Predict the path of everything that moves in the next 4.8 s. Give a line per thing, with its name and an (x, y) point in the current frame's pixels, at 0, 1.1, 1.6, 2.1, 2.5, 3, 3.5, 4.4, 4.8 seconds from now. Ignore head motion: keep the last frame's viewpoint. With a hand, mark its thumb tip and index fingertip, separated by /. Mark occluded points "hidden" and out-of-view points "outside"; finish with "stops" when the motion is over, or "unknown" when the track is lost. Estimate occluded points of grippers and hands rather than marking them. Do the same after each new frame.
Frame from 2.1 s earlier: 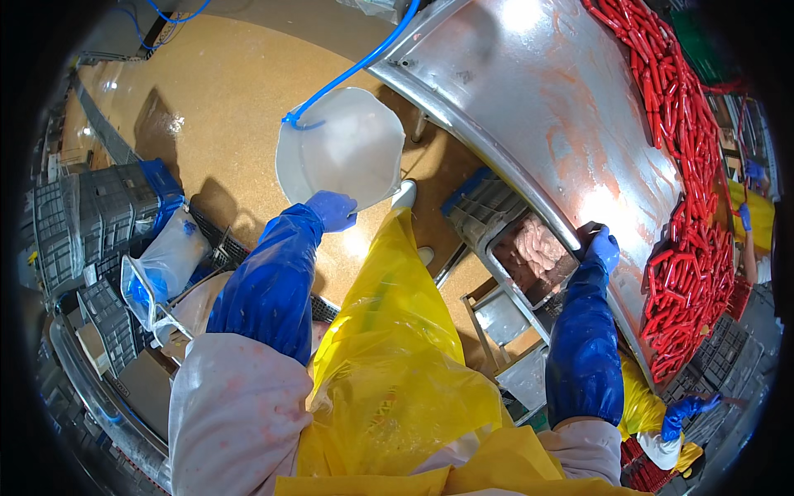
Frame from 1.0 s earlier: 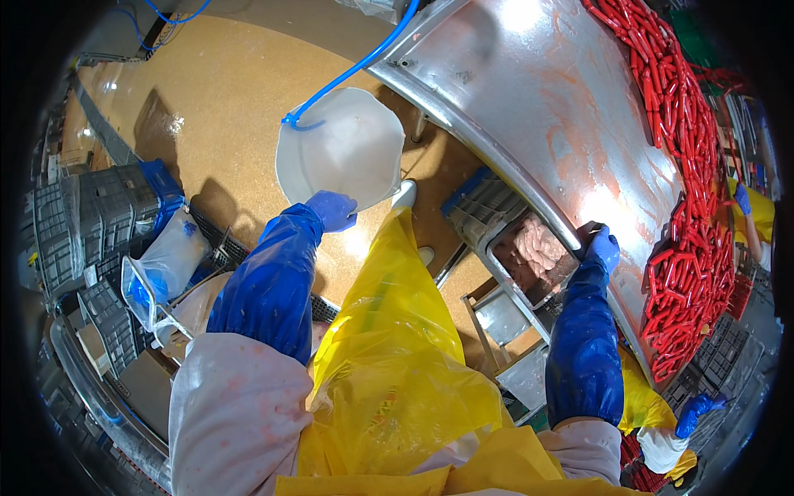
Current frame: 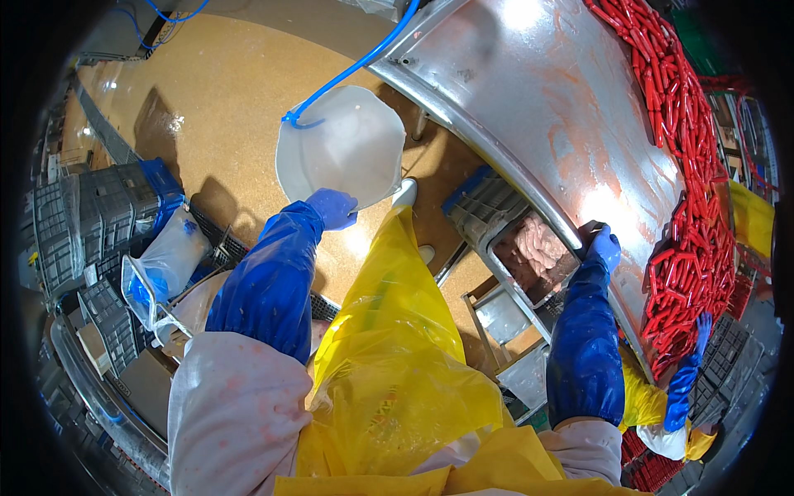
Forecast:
left hand: (351, 214)/(347, 210) (353, 213)/(345, 210) (352, 214)/(346, 210) (353, 214)/(345, 209) (353, 214)/(345, 209) (354, 214)/(345, 209) (359, 217)/(352, 209) (380, 3)/(385, 14) (341, 136)/(341, 125)

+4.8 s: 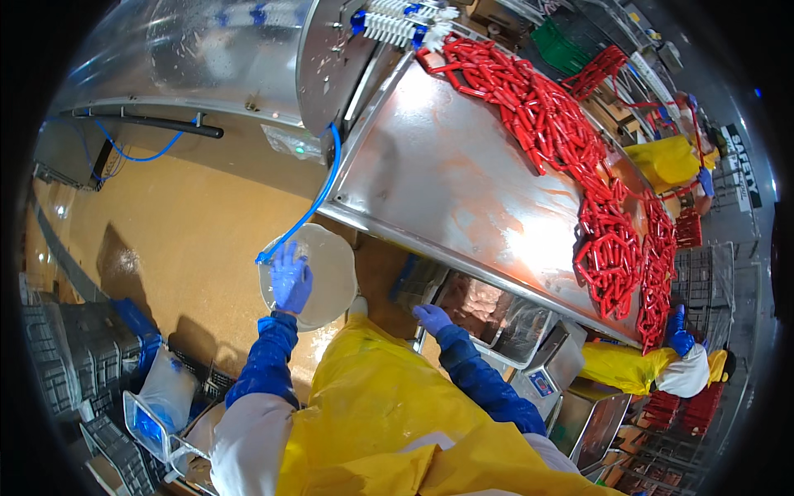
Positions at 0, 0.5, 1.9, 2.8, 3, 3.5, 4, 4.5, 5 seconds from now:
left hand: (306, 266)/(304, 258) (415, 327)/(427, 331) (333, 293)/(317, 287) (343, 294)/(329, 286) (346, 290)/(333, 277) (346, 291)/(336, 285) stops
right hand: (415, 310)/(415, 312) (394, 322)/(385, 313) (507, 285)/(518, 277) stops

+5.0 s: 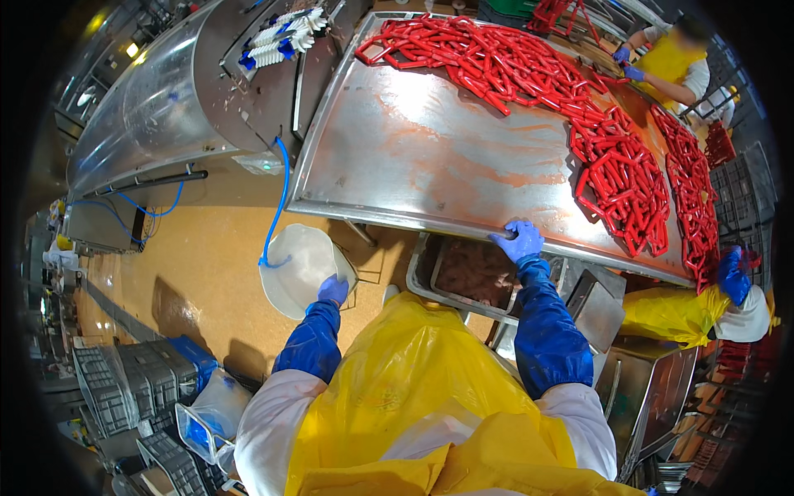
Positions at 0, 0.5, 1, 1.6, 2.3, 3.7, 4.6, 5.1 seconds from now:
left hand: (347, 279)/(341, 277) (348, 280)/(343, 276) (349, 274)/(342, 276) (348, 274)/(342, 271) (347, 274)/(342, 272) (346, 274)/(342, 274) (344, 278)/(336, 272) (352, 298)/(353, 294)
right hand: (494, 238)/(510, 230) (497, 237)/(513, 229) (496, 237)/(512, 229) (496, 237)/(512, 229) (496, 237)/(512, 228) (495, 237)/(510, 229) (490, 211)/(502, 206) (416, 140)/(431, 134)

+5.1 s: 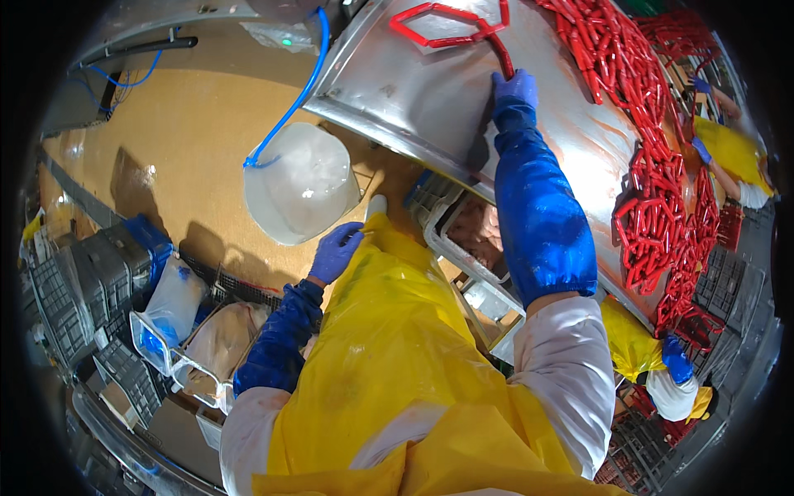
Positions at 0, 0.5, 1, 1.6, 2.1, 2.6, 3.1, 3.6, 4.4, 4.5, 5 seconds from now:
string of red linked sausages: (469, 27) (444, 129) (477, 178) (485, 164) (512, 185) (492, 156) (493, 137) (501, 131) (509, 122) (504, 118) (486, 105)
left hand: (360, 235)/(361, 227) (452, 165)/(465, 174) (477, 215)/(481, 222) (475, 247)/(472, 240) (469, 241)/(482, 230) (513, 200)/(507, 187) (475, 146)/(480, 138) (530, 197)/(521, 189) (534, 203)/(526, 196) (534, 193)/(525, 188) (521, 191)/(516, 199)
right hand: (497, 75)/(515, 77) (465, 212)/(450, 211) (476, 245)/(471, 247) (484, 238)/(460, 250) (521, 286)/(511, 284) (604, 280)/(590, 279) (626, 262)/(624, 258) (555, 186)/(543, 189) (549, 195)/(554, 193) (542, 196)/(545, 195) (508, 198)/(507, 193)

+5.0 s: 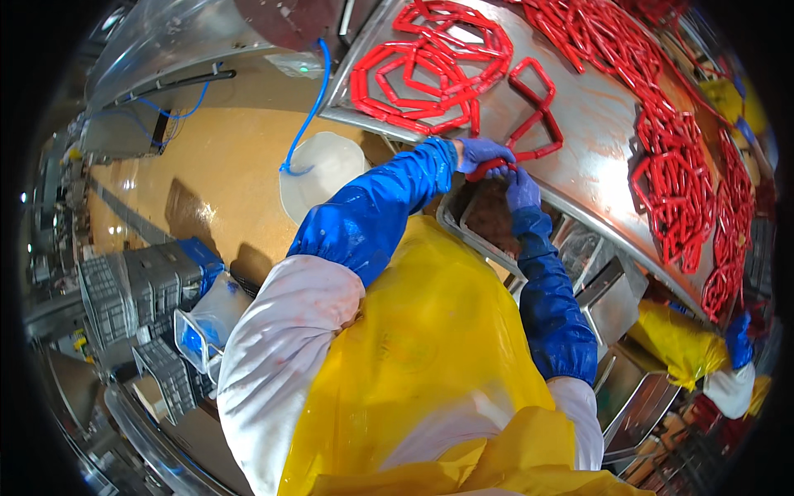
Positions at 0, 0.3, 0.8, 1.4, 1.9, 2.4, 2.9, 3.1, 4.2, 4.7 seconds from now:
string of red linked sausages: (453, 84) (451, 78) (450, 84) (455, 76) (458, 86) (450, 91) (453, 84) (452, 84) (445, 57) (445, 57)
left hand: (512, 157)/(511, 167) (520, 157)/(523, 150) (518, 166)/(510, 165) (489, 106)/(489, 117) (506, 155)/(502, 159) (502, 165)/(505, 160) (509, 175)/(514, 149) (456, 136)/(443, 90) (327, 74)/(317, 79) (422, 137)/(423, 131)
right hand: (507, 172)/(508, 171) (535, 155)/(540, 143) (515, 170)/(514, 176) (529, 247)/(528, 247) (507, 171)/(511, 166) (511, 165)/(515, 165) (574, 169)/(568, 171) (574, 171)/(587, 176) (483, 202)/(484, 202) (470, 224)/(477, 225)

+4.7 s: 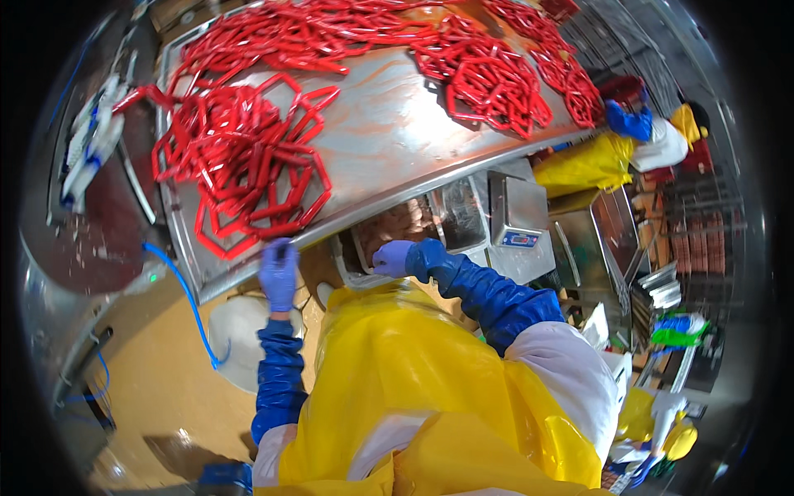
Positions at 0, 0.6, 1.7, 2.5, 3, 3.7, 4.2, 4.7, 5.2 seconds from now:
heap of red linked sausages: (486, 84) (493, 77) (520, 38) stops
left hand: (287, 248)/(284, 243) (395, 212)/(396, 170) (401, 210)/(396, 171) (308, 353)/(328, 341) (318, 362)/(309, 357) (284, 330)/(277, 327) (287, 329)/(279, 327) (291, 323)/(275, 324) (291, 322)/(277, 323)
right hand: (377, 270)/(381, 265) (457, 108)/(470, 82) (422, 204)/(414, 183) (307, 328)/(304, 328) (443, 294)/(445, 288) (404, 215)/(402, 196) (403, 201)/(406, 171) stops

